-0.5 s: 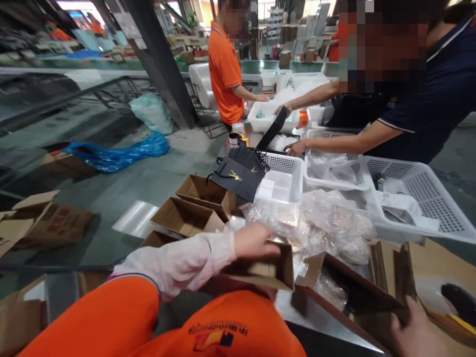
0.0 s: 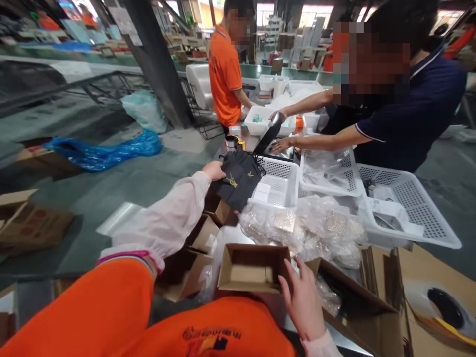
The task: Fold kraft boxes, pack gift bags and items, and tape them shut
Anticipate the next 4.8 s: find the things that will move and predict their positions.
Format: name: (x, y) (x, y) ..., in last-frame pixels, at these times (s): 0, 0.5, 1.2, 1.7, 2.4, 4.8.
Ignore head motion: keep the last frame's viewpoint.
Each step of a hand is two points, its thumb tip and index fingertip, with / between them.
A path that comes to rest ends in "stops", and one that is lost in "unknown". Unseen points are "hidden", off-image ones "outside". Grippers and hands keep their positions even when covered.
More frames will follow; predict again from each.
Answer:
black gift bag: (234, 182) (249, 253) (258, 262) (263, 267) (254, 272) (260, 261)
bubble-wrapped item: hidden hidden hidden hidden (293, 227) (260, 266)
left hand: (226, 178)/(225, 171) (241, 237)/(252, 240) unknown
right hand: (281, 275)/(284, 261) (270, 283)/(282, 261) (268, 287)/(281, 262) (275, 267)/(273, 257) (267, 259)/(262, 260) (270, 245)/(261, 233)

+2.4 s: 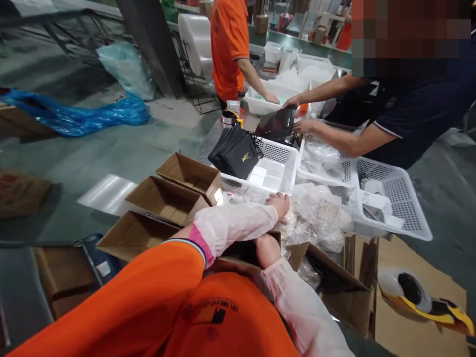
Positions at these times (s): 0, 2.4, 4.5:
open kraft box: (245, 253) (245, 241) hidden
black gift bag: (245, 251) (252, 242) hidden
black gift bag: (243, 157) (243, 157) (229, 210)
bubble-wrapped item: (287, 212) (252, 247) hidden
left hand: (285, 221)/(286, 195) (239, 255)/(242, 259) (166, 188)/(197, 151)
right hand: (259, 240)/(254, 241) (264, 228)/(256, 216) (231, 227)/(233, 218)

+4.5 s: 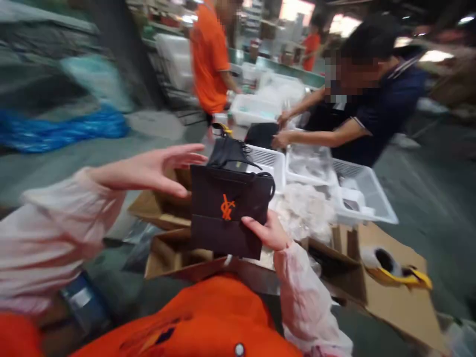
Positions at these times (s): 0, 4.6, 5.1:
black gift bag: (228, 211) hidden (186, 235)
right hand: (241, 218)/(239, 213) (195, 241)/(193, 233) unknown

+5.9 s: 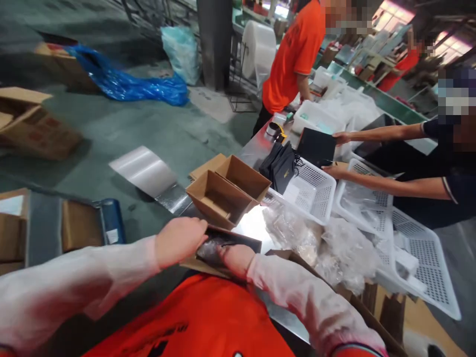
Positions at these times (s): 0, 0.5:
open kraft box: (222, 254) (244, 253)
black gift bag: (227, 244) (248, 243)
bubble-wrapped item: (213, 250) (238, 248)
left hand: (204, 237)/(199, 235) (215, 244)/(204, 249)
right hand: (227, 257)/(219, 251) (284, 187)/(286, 183)

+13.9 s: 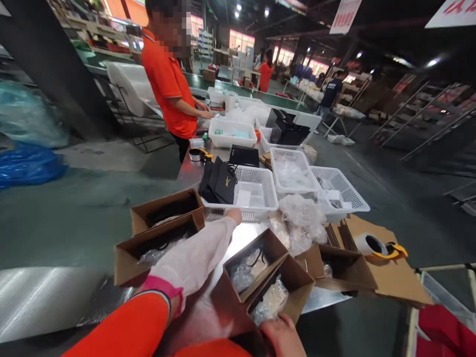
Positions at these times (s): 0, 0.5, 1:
open kraft box: (279, 297) (278, 296) (296, 302)
left hand: (243, 216)/(240, 214) (247, 225)/(243, 226) (234, 304)/(241, 307)
right hand: (270, 353)/(259, 344) (255, 346)/(260, 339) (274, 247)/(274, 232)

